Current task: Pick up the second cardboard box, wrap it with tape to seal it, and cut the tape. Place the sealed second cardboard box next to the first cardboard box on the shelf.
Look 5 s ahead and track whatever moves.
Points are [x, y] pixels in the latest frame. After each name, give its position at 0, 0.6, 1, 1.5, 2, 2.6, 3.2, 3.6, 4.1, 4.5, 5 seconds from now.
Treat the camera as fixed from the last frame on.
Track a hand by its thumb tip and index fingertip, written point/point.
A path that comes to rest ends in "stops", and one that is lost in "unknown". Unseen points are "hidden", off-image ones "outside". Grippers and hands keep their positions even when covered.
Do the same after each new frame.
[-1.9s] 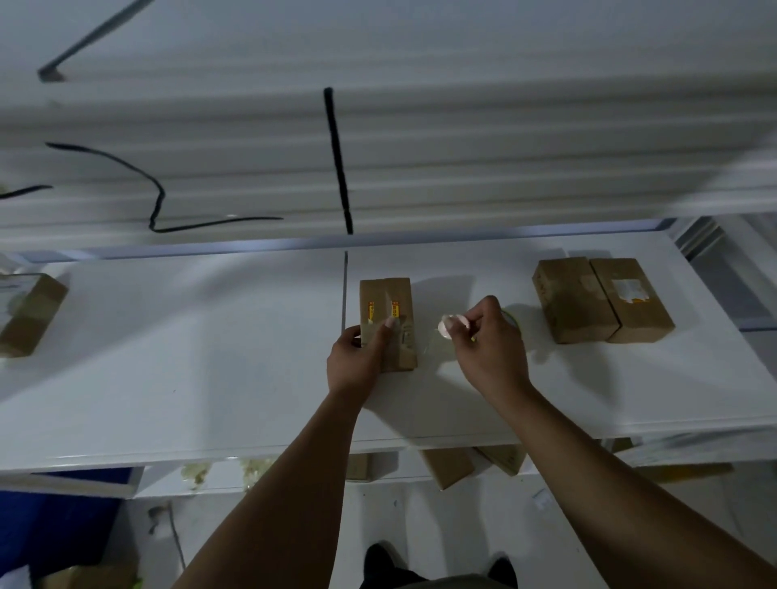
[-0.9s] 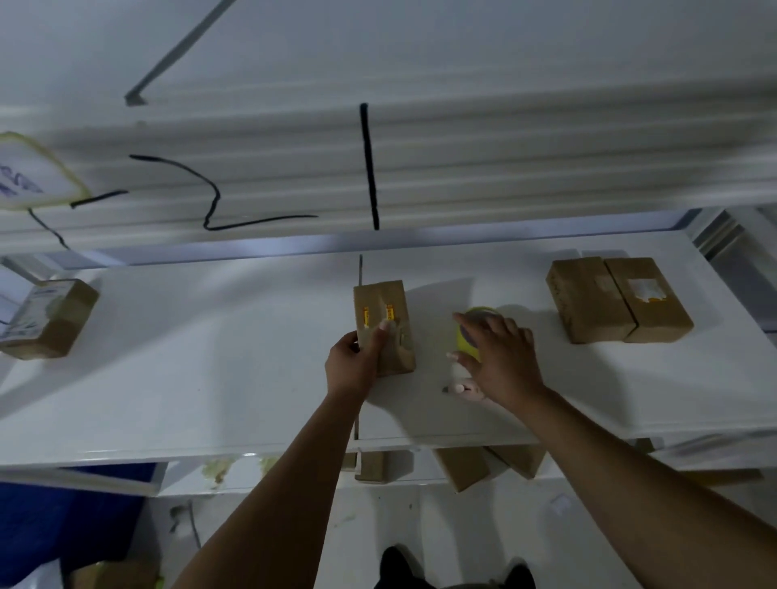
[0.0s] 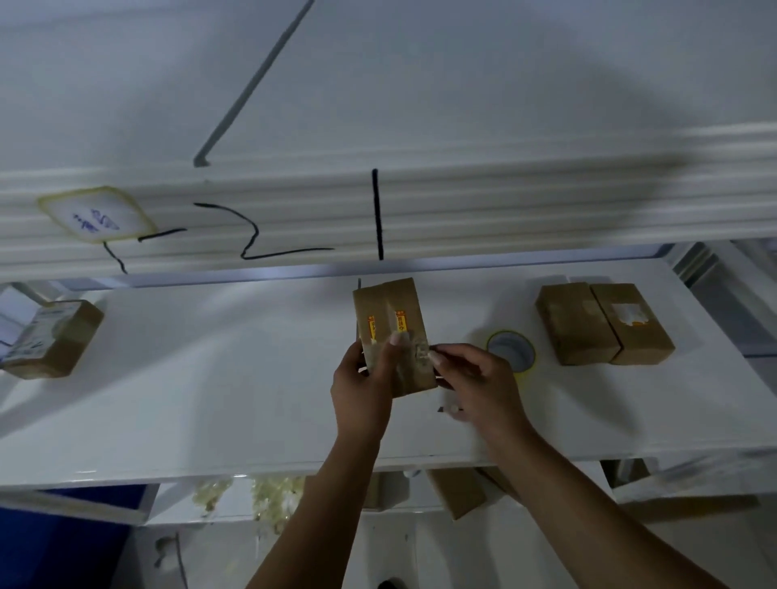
cardboard box with yellow and red fragile sticker: [393, 336] [389, 356] [407, 398] [478, 432] [455, 484] outside outside [22, 347] [29, 336] [17, 336] outside
left hand: [392, 335]/[388, 335] [383, 350]/[382, 343] [392, 374]/[400, 395] [425, 392]/[459, 385] [408, 469]/[405, 433] [28, 552]/[82, 522] outside [37, 377]/[42, 382] [54, 364]/[54, 368] [53, 366]/[51, 376] [203, 356]/[211, 358]
right hand: [435, 354]/[432, 349] [424, 370]/[438, 362] [425, 406]/[443, 400] [495, 456]/[503, 389] [469, 465]/[490, 380] [190, 558]/[202, 472] outside/[28, 414] [48, 366]/[87, 336] [77, 360]/[120, 332] [65, 356]/[113, 332] [223, 368]/[221, 363]

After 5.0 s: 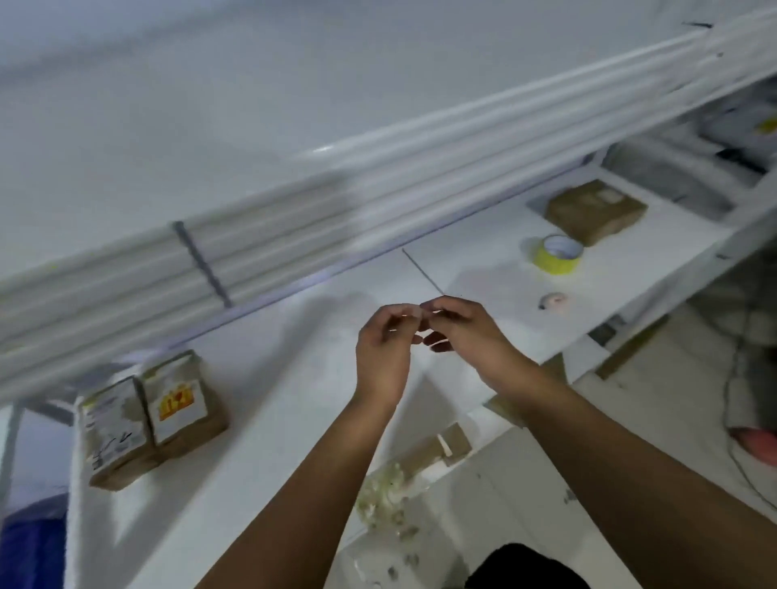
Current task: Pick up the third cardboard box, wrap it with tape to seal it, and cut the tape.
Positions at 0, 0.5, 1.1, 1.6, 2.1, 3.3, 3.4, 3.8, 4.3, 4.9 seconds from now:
cardboard box with white barcode label and red stamp: [580, 216] [580, 216] [585, 209] [607, 236] [632, 243] stops
yellow tape roll: [559, 254] [559, 254] [559, 254] [559, 254] [559, 254] [590, 221] [633, 189] [688, 216] [664, 231] [658, 229]
left hand: [412, 316]/[420, 314] [631, 268]/[646, 264] [619, 222]/[611, 212] [639, 262]/[643, 252] [657, 220]/[640, 224] [548, 239]/[556, 232] [583, 213]/[590, 211] [598, 237]/[603, 238] [586, 247]/[581, 253] [608, 235]/[578, 249]
right hand: [428, 322]/[418, 321] [678, 273]/[668, 272] [671, 240]/[666, 241] [641, 231]/[633, 236] [667, 217]/[648, 237] [603, 214]/[596, 213] [641, 176]/[635, 185] [670, 209]/[683, 214] [629, 230]/[657, 225] [632, 233]/[650, 234]

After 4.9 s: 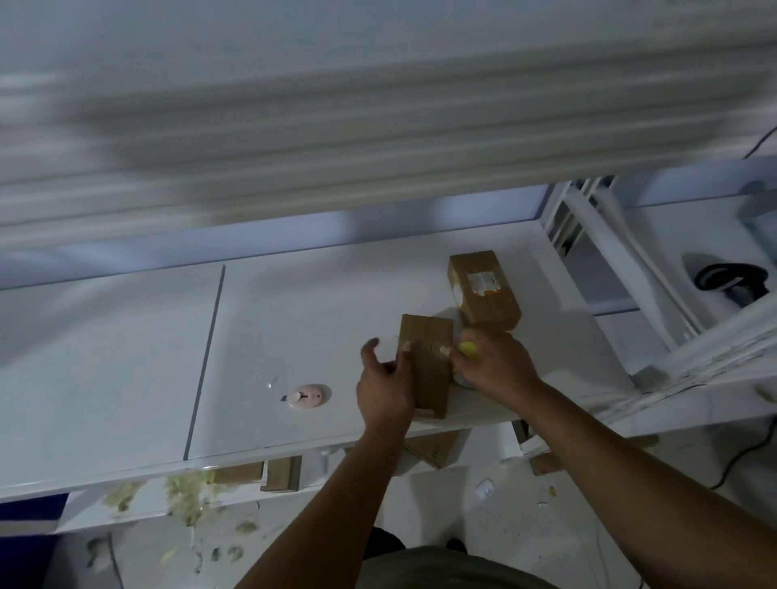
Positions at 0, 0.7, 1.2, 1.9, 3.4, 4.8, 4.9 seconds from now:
cardboard box with white barcode label and red stamp: [425, 363] [253, 323] [252, 323] [253, 332] [220, 350] [191, 343] [200, 341]
yellow tape roll: [470, 358] [304, 318] [332, 321] [183, 328] stops
small pink box cutter: [307, 396] [307, 396] [307, 396] [295, 394] [296, 379] [270, 380] [270, 380]
left hand: [402, 341]/[380, 340] [244, 308]/[253, 325] [242, 301]/[245, 315] [246, 313]/[239, 326] [206, 332]/[202, 339] [162, 336]/[164, 320] [166, 336]/[170, 320]
right hand: [445, 349]/[469, 360] [318, 306]/[360, 310] [333, 314]/[356, 298] [294, 379]/[310, 373] [286, 374]/[318, 365] [233, 323]/[232, 326] [239, 325]/[236, 331]

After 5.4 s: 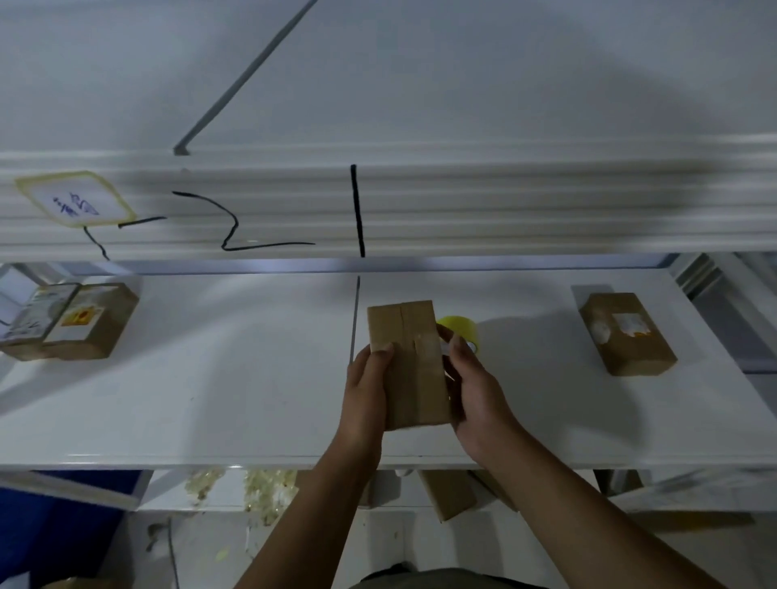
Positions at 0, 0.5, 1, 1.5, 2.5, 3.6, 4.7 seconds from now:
cardboard box with white barcode label and red stamp: [408, 364] [407, 382] [386, 358] [377, 354] [380, 359] [410, 336] [531, 386]
yellow tape roll: [459, 334] [459, 334] [449, 337] [458, 336] [427, 332] [478, 324] [665, 408]
left hand: [387, 346]/[393, 340] [401, 361]/[399, 352] [374, 347]/[369, 349] [411, 341]/[411, 313] [346, 338]/[349, 339] [387, 331]/[397, 326] [515, 366]/[495, 377]
right hand: [449, 332]/[423, 334] [417, 355]/[417, 341] [446, 325]/[462, 301] [451, 338]/[464, 333] [412, 318]/[430, 334] [477, 310]/[488, 337] [640, 396]/[604, 406]

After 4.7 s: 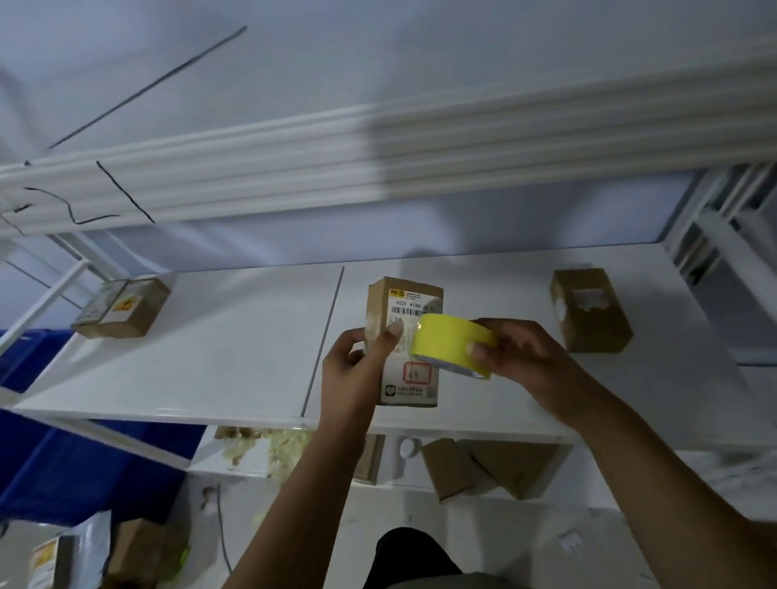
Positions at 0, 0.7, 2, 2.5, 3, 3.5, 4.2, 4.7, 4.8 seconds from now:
cardboard box with white barcode label and red stamp: [406, 342] [446, 359] [403, 346] [347, 343] stops
yellow tape roll: [453, 345] [504, 355] [476, 343] [454, 338] [468, 321] [446, 328] stops
small pink box cutter: [402, 367] [402, 367] [402, 367] [402, 367] [402, 367] [397, 367] [379, 321] [390, 333] [391, 341]
left hand: [395, 326]/[390, 339] [436, 316]/[440, 336] [395, 327]/[390, 327] [332, 324]/[341, 337] [335, 322]/[340, 336] [331, 316]/[339, 335] stops
right hand: [467, 343]/[469, 360] [462, 333]/[496, 351] [484, 320]/[514, 351] [429, 312]/[467, 322] [412, 334]/[432, 314] [393, 353]/[402, 351] [368, 321]/[382, 322] [382, 330]/[391, 338] [386, 342]/[390, 345]

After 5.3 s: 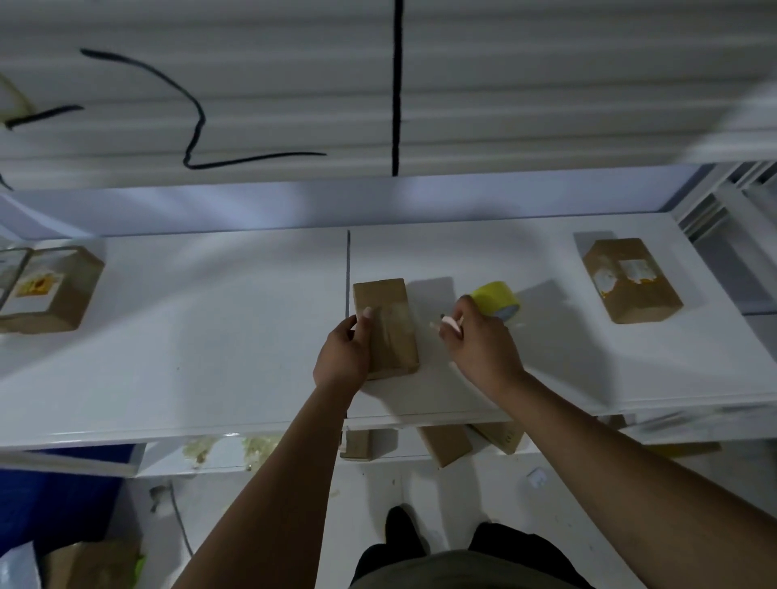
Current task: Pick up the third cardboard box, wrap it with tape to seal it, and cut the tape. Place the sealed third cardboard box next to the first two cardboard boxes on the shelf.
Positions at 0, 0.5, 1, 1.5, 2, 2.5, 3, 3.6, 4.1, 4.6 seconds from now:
cardboard box with white barcode label and red stamp: [386, 328] [373, 325] [375, 329] [277, 374] [149, 409] [84, 395] [76, 323] [60, 285] [80, 285] [83, 287]
small pink box cutter: [450, 324] [443, 355] stops
left hand: [368, 304]/[367, 318] [348, 312]/[366, 322] [349, 311]/[350, 302] [222, 373]/[266, 361] [94, 372]/[141, 385] [67, 373]/[133, 365] outside/[77, 313] outside outside outside
right hand: [443, 322]/[457, 320] [437, 339]/[459, 330] [413, 297]/[406, 311] [313, 335]/[294, 350] [155, 400]/[166, 367] [112, 372]/[128, 337] [91, 353]/[130, 289] [71, 291]/[81, 279] [85, 279]/[106, 288] [109, 284]/[157, 272]

